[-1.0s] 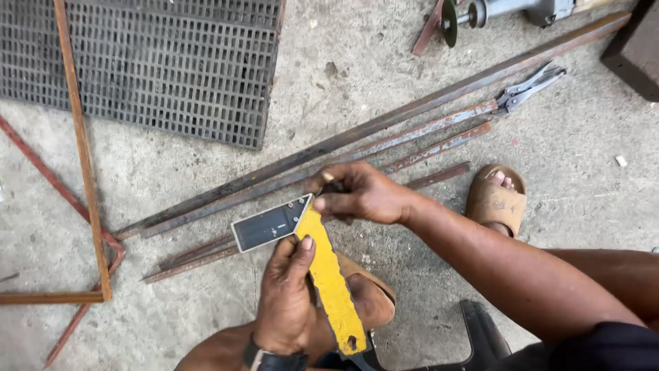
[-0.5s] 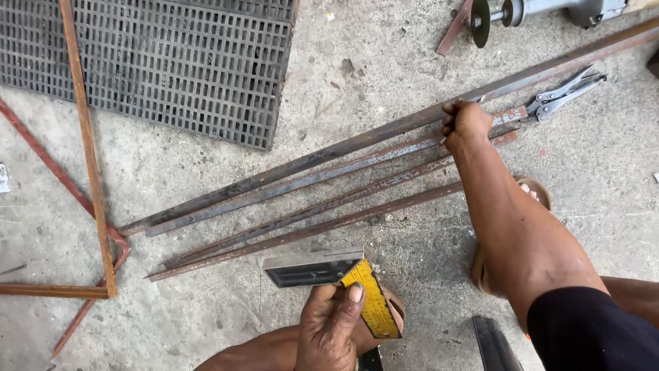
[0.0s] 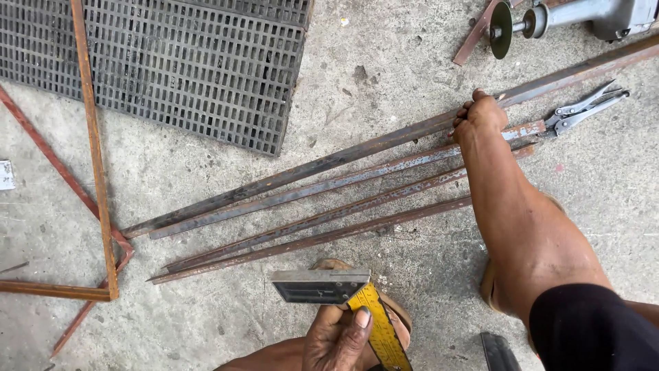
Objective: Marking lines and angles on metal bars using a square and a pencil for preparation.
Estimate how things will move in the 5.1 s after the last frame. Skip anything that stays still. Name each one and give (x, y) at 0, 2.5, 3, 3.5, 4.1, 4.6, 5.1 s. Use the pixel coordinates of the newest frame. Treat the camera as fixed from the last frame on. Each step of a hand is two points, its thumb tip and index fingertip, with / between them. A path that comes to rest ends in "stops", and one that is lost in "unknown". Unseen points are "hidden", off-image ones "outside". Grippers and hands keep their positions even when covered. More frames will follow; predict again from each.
yellow try square with black handle: (360, 299) (275, 354) outside (101, 361) outside outside outside
dark pencil: hidden hidden hidden outside outside outside (546, 342)
long rusty angle bar with mitred end: (386, 141) hidden outside outside outside outside outside
left hand: (362, 315)/(358, 281) (258, 349)/(270, 340) outside (72, 368)/(93, 349) outside outside outside

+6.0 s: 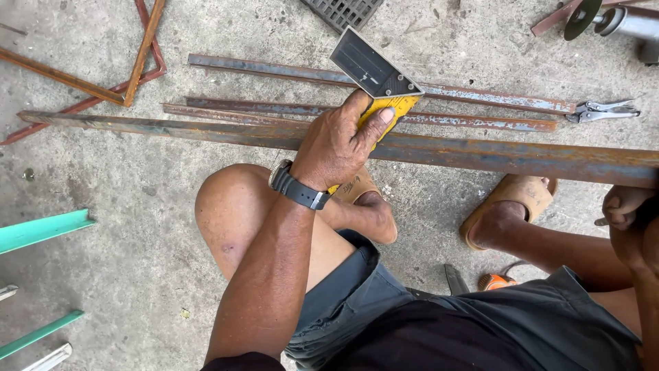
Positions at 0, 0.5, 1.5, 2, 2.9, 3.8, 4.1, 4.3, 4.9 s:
yellow try square with black handle: (387, 105) (380, 88) (403, 110) (406, 130) (409, 116) outside outside outside outside
dark pencil: (603, 222) (608, 217) outside (608, 204) (518, 161) outside hidden hidden hidden
long rusty angle bar with mitred end: (345, 142) (336, 135) (311, 148) (308, 155) (292, 145) (276, 140) stops
rusty angle bar with blue-grey paint: (381, 85) (381, 85) (381, 85) (381, 85) (381, 85) (381, 85) (395, 96) (390, 99) (421, 94)
shorter reddish rusty metal bar: (381, 87) (381, 87) (381, 87) (381, 87) (381, 87) (381, 87) (395, 98) (390, 100) (421, 99)
silver locking pliers: (604, 110) (604, 110) (604, 110) (604, 110) (604, 110) (604, 110) (604, 110) (619, 104) hidden
left hand: (388, 115)/(364, 123) (381, 97)/(364, 103) (407, 113)/(385, 122) (410, 131)/(385, 140) (401, 122)/(393, 123) (505, 109)/(508, 93) (424, 97)/(426, 70) (416, 104)/(426, 85) (425, 93)/(428, 83)
right hand: (613, 201)/(635, 208) outside/(647, 176) (589, 161)/(588, 170) (569, 169)/(562, 185) (495, 155)/(493, 164) (628, 126)/(627, 125) (641, 140)/(654, 148) unknown

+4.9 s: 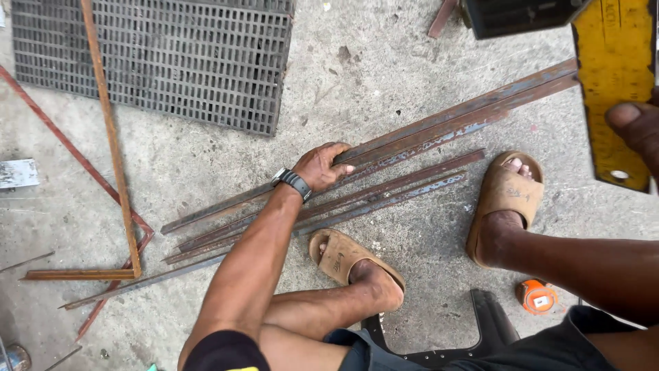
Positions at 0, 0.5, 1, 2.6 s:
yellow try square with black handle: (613, 57) outside (615, 126) (396, 236)
rusty angle bar with blue-grey paint: (355, 155) (352, 240) (316, 261) (339, 236)
shorter reddish rusty metal bar: (357, 160) (356, 248) (317, 268) (340, 240)
left hand: (350, 168)/(350, 153) (371, 242)/(352, 203) (342, 261)/(318, 225) (335, 261)/(328, 222)
right hand: (602, 126)/(618, 118) outside (633, 177)/(622, 166) outside

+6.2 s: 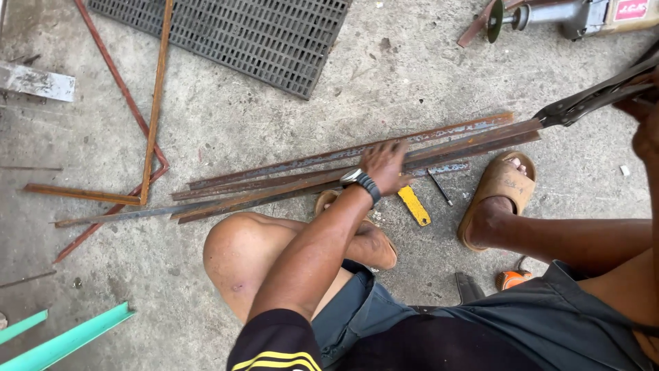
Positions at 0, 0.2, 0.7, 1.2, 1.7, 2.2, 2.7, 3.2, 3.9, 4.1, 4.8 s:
rusty angle bar with blue-grey paint: (360, 173) (361, 171) (341, 188) (333, 191) (329, 197) (322, 194) (323, 190) (332, 193) (347, 177) (343, 176) (335, 181)
shorter reddish rusty metal bar: (360, 178) (361, 176) (341, 192) (333, 194) (329, 200) (323, 198) (324, 193) (332, 196) (347, 180) (344, 180) (335, 185)
silver locking pliers: (597, 97) (593, 106) (547, 127) (527, 146) (519, 164) (509, 164) (504, 151) (570, 121) (531, 141) stops
left hand: (415, 180)/(406, 142) (379, 185)/(379, 160) (365, 198)/(366, 176) (347, 198)/(357, 179) (363, 206)/(355, 198) (366, 202)/(358, 192) (356, 196)/(354, 195) (361, 195)/(363, 180) (368, 177)/(352, 159) (367, 179)/(347, 165) (355, 185)/(335, 174)
right hand: (654, 63)/(636, 74) (646, 76)/(641, 79) (563, 110)/(575, 100) (535, 156)/(557, 138) (547, 164)/(527, 152) (535, 161)/(520, 156) (525, 158)/(521, 152) (574, 138)/(592, 144) (530, 84)/(540, 76) (532, 83)/(542, 81) (534, 86)/(540, 63)

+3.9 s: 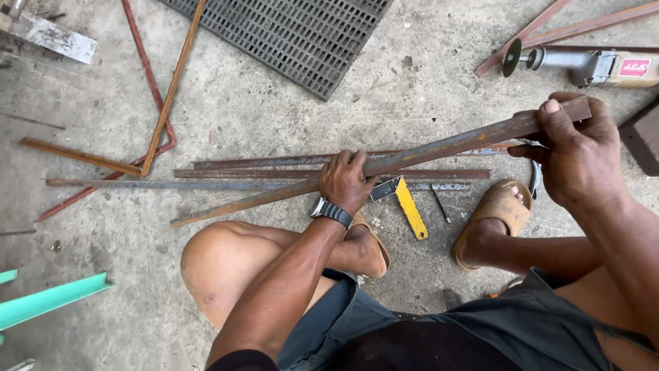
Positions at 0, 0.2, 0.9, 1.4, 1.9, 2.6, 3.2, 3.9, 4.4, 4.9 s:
shorter reddish rusty metal bar: (360, 174) (359, 172) (355, 171) (357, 177) (357, 185) (353, 181) (354, 183) (371, 178) (375, 175) (377, 177)
left hand: (378, 177)/(365, 157) (377, 178)/(361, 162) (369, 178)/(351, 166) (368, 190)/(365, 178) (362, 194)/(360, 186) (371, 186)/(362, 163) (374, 196)/(370, 175) (374, 200)/(377, 182) (375, 194)/(370, 176) (387, 195)/(366, 172)
right hand: (548, 104)/(557, 100) (551, 103)/(559, 102) (558, 98)/(565, 80) (561, 115)/(572, 87) (573, 133)/(585, 63) (540, 113)/(527, 92) (544, 118)/(521, 106) (522, 128)/(522, 109) stops

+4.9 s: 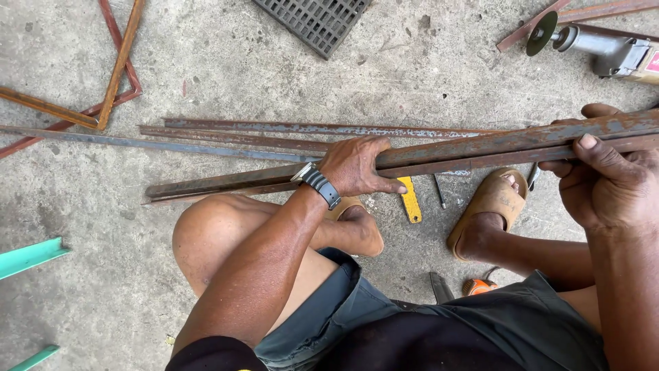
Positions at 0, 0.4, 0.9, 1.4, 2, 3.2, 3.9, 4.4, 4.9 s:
yellow try square with black handle: (409, 197) (409, 197) (409, 197) (409, 197) (409, 197) (409, 197) (409, 197) (409, 197) (411, 181)
dark pencil: (439, 191) (439, 191) (439, 191) (439, 191) (439, 191) (439, 191) (439, 191) (439, 179) (417, 178)
rusty angle bar with blue-grey paint: (389, 159) (392, 150) (398, 158) (394, 165) (392, 173) (393, 169) (382, 154) (387, 144) (387, 143)
shorter reddish rusty metal bar: (396, 172) (402, 172) (405, 172) (403, 178) (397, 191) (359, 151) (376, 79) (386, 63) (386, 63)
left hand: (404, 193)/(381, 162) (410, 162)/(377, 157) (419, 170)/(384, 167) (387, 185)/(393, 172) (391, 194)/(392, 186) (406, 179)/(428, 158) (368, 167)/(382, 148) (380, 157)/(387, 138) (379, 159)/(386, 139)
right hand: (582, 142)/(585, 112) (571, 141)/(571, 149) (568, 152)/(566, 145) (575, 141)/(578, 129) (521, 180)/(550, 162) (472, 204)/(496, 207) (467, 149)/(480, 137) (437, 187)/(447, 186) (410, 185)/(415, 180)

